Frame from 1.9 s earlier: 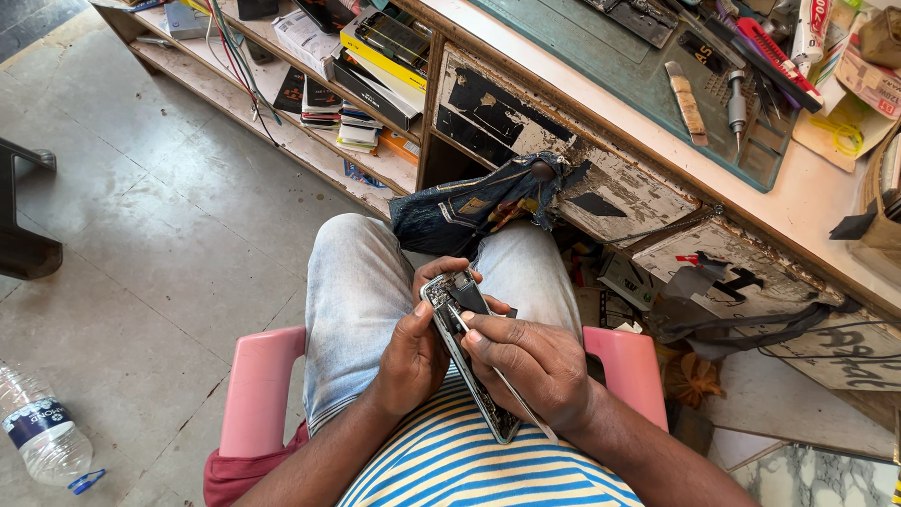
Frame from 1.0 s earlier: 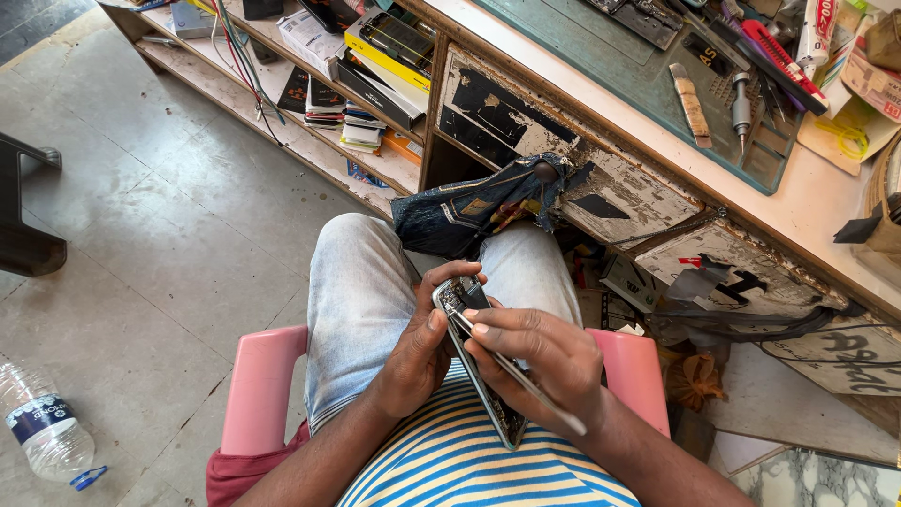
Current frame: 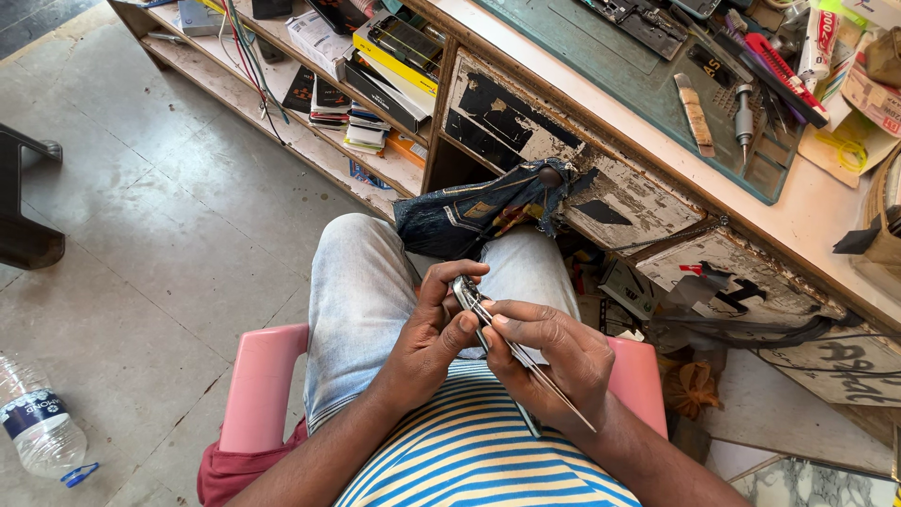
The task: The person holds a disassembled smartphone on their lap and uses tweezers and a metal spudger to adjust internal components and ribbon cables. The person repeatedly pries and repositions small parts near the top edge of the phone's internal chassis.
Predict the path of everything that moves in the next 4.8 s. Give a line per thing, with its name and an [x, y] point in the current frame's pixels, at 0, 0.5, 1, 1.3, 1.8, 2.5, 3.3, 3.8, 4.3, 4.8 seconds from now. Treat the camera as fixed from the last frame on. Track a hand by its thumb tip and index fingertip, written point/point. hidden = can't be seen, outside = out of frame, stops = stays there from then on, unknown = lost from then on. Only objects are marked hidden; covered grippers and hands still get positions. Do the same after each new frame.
left hand: [466, 316]/[478, 268] [460, 309]/[480, 269] [489, 309]/[490, 258] [481, 300]/[490, 252] [475, 307]/[489, 259] [474, 305]/[488, 263] [474, 308]/[487, 265] [478, 308]/[491, 266] [477, 314]/[492, 269] [472, 307]/[467, 266]
right hand: [487, 336]/[501, 324] [490, 334]/[503, 322] [515, 310]/[525, 299] [510, 314]/[521, 302] [496, 322]/[508, 310] [494, 323]/[507, 310] [493, 322]/[507, 312] [496, 322]/[511, 309] [496, 330]/[505, 323] [498, 325]/[509, 317]

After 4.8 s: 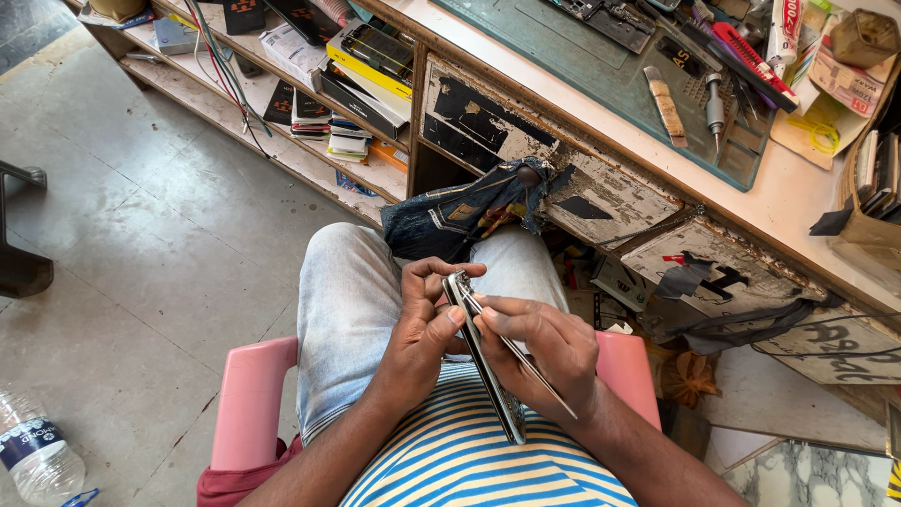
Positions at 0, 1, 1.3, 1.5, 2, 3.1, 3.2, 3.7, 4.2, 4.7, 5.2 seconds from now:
left hand: [456, 307]/[450, 267] [435, 301]/[487, 292] [441, 305]/[488, 299] [442, 306]/[494, 313] [442, 306]/[489, 306] [435, 298]/[481, 289] [436, 297]/[481, 291] [424, 286]/[469, 284] [433, 287]/[479, 279] [436, 288]/[480, 274] [437, 286]/[481, 271]
right hand: [481, 323]/[490, 314] [511, 294]/[506, 281] [502, 312]/[505, 292] [502, 312]/[504, 294] [507, 318]/[511, 299] [711, 150]/[750, 146] [717, 148]/[747, 145] [655, 110]/[675, 95] [811, 71]/[810, 64] [717, 65]/[732, 38] [773, 60]/[786, 38]

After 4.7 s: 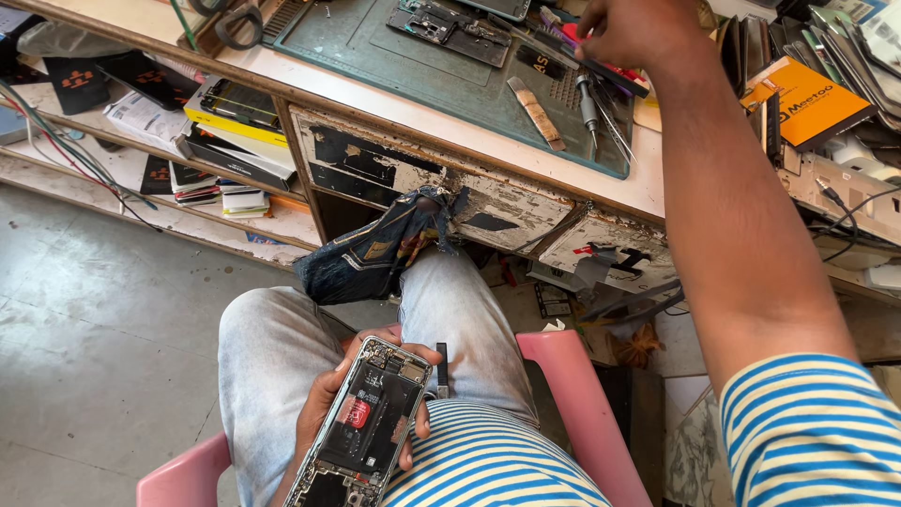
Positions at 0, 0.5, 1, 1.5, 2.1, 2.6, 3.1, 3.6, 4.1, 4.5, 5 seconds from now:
left hand: [353, 360]/[398, 328] [354, 357]/[398, 325] [356, 353]/[401, 327] [355, 356]/[399, 333] [356, 358]/[398, 340] [352, 362]/[396, 344] [342, 363]/[389, 347] [347, 366]/[395, 350] [344, 364]/[400, 354] stops
right hand: [580, 57]/[587, 29] [629, 42]/[635, 18] [607, 35]/[596, 28] [630, 45]/[628, 33] [614, 28]/outside outside [460, 272]/[471, 274] [431, 354]/[422, 339] [436, 366]/[429, 362] [430, 378]/[423, 370] [432, 382]/[427, 373]

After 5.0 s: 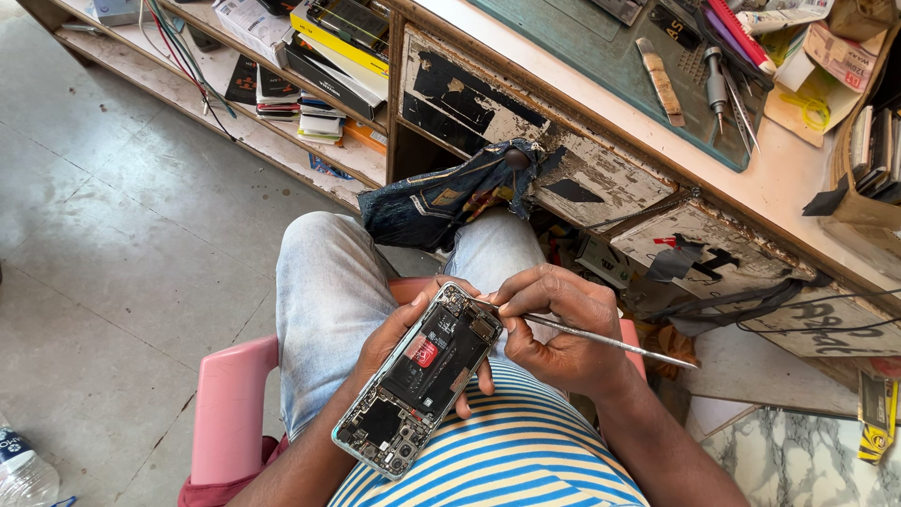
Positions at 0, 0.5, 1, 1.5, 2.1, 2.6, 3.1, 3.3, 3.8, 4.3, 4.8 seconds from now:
left hand: [420, 294]/[475, 293] [428, 287]/[496, 315] [427, 290]/[495, 301] [423, 288]/[497, 307] [422, 293]/[484, 295] [419, 296]/[475, 299] [414, 292]/[473, 298] [411, 288]/[469, 294] [421, 291]/[481, 307] [423, 288]/[489, 307] [424, 290]/[479, 296]
right hand: [509, 322]/[510, 310] [519, 305]/[515, 300] [523, 303]/[522, 296] [521, 300]/[521, 295] [519, 311]/[518, 306] [501, 324]/[510, 316] [484, 326]/[497, 319] [477, 331]/[489, 322] [507, 300]/[503, 296] [512, 292]/[510, 289] [491, 322]/[505, 315]

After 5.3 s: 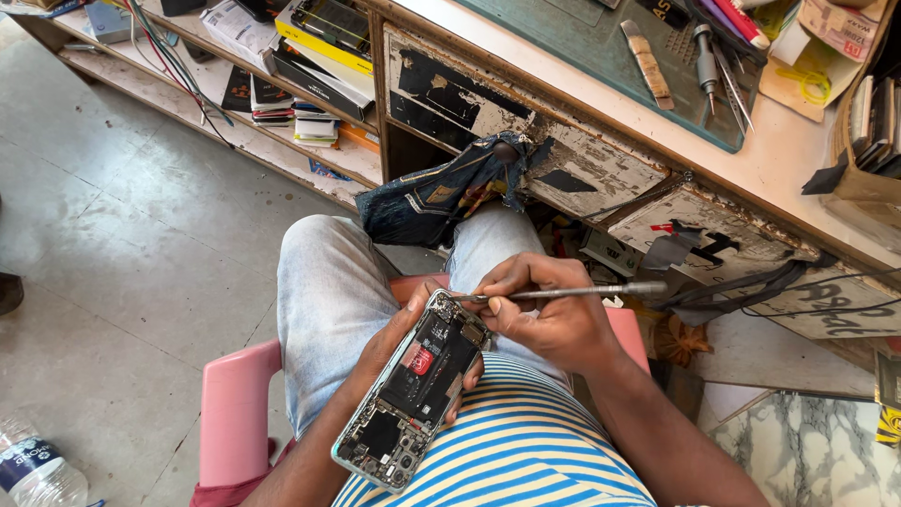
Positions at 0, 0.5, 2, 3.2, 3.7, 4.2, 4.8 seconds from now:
left hand: [410, 294]/[477, 301] [417, 292]/[490, 308] [458, 305]/[508, 351] [465, 311]/[508, 351] [462, 310]/[508, 351] [462, 307]/[508, 347] [451, 298]/[496, 330]
right hand: [497, 305]/[491, 296] [504, 299]/[503, 296] [516, 302]/[517, 297] [501, 295]/[492, 297] [503, 298]/[493, 296] [503, 294]/[493, 292] [545, 238]/[526, 256]

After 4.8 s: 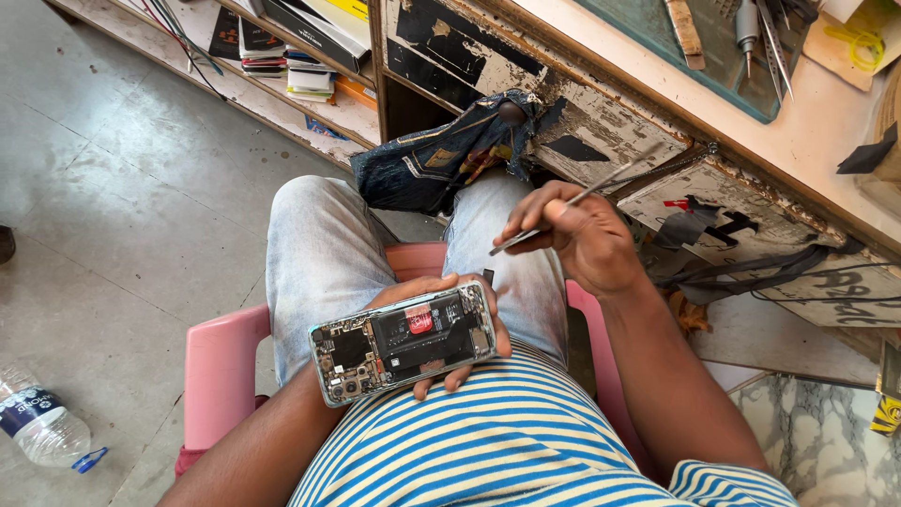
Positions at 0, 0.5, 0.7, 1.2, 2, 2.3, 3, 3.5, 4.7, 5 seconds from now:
left hand: [451, 269]/[498, 304] [437, 262]/[491, 286] [441, 266]/[495, 311] [441, 268]/[496, 323] [451, 262]/[493, 317] [449, 265]/[481, 315] [457, 267]/[482, 312] [456, 266]/[482, 305] [451, 258]/[490, 303] [441, 252]/[497, 293]
right hand: [555, 208]/[534, 227] [491, 269]/[473, 259] [480, 280]/[464, 270] [480, 286]/[471, 277] [474, 297]/[471, 275] [472, 297]/[474, 275] [478, 298]/[474, 283] [473, 293]/[479, 273] [476, 283]/[477, 276] [486, 276]/[469, 266]

